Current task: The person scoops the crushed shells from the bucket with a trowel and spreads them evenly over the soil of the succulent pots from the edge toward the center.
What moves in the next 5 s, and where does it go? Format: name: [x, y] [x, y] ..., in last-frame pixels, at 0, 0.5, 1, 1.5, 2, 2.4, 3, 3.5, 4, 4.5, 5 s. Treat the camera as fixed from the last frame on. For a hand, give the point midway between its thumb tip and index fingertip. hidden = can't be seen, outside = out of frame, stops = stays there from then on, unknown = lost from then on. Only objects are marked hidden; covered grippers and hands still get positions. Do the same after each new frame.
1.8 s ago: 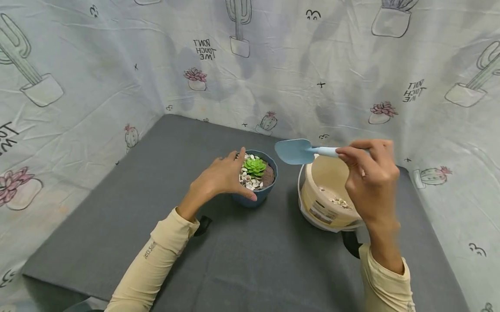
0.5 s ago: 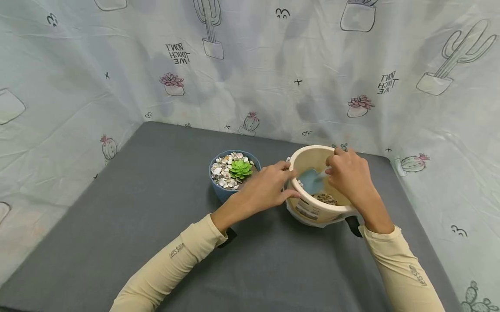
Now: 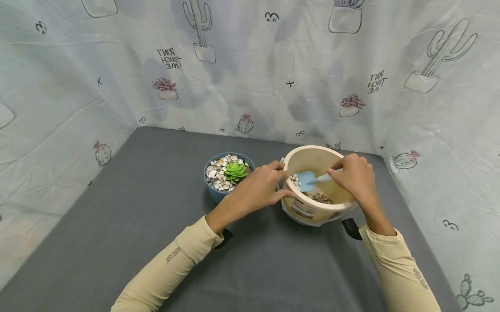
light blue trowel: [315, 180] [326, 173] [333, 165] [294, 160] [251, 171] [242, 170] [244, 166] [299, 159] [328, 175] [314, 181] [309, 182]
left hand: [292, 186] [290, 184] [263, 178] [225, 175] [221, 175] [218, 171] [218, 174] [227, 175] [240, 175] [291, 191] [290, 191]
right hand: [328, 169] [352, 168] [362, 161] [322, 156] [271, 164] [259, 163] [262, 163] [325, 156] [339, 171] [321, 176] [321, 169]

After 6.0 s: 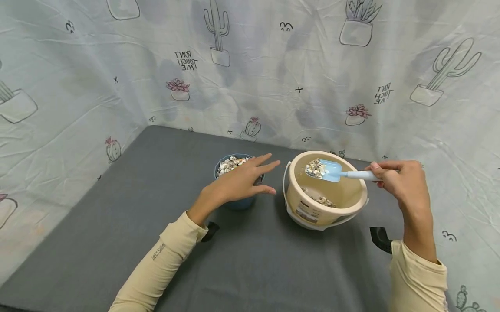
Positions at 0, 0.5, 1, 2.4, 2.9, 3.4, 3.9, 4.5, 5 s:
light blue trowel: [341, 173] [307, 162] [258, 171] [309, 149] [333, 173] [322, 178] [317, 181] [327, 175] [336, 166]
left hand: [274, 178] [227, 169] [227, 171] [232, 172] [248, 167] [299, 189] [299, 189] [296, 181] [267, 158]
right hand: [369, 165] [336, 154] [278, 161] [339, 147] [342, 166] [325, 171] [331, 166] [353, 163] [368, 158]

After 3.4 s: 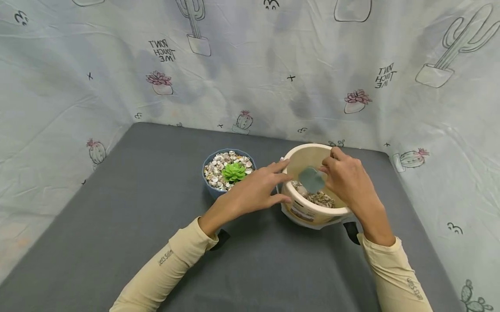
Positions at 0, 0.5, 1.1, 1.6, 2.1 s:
light blue trowel: [318, 177] [312, 180] [323, 173] [332, 165] [280, 163]
left hand: [292, 192] [291, 192] [288, 183] [254, 159] [221, 169]
right hand: [321, 169] [328, 163] [352, 160] [368, 155] [314, 151]

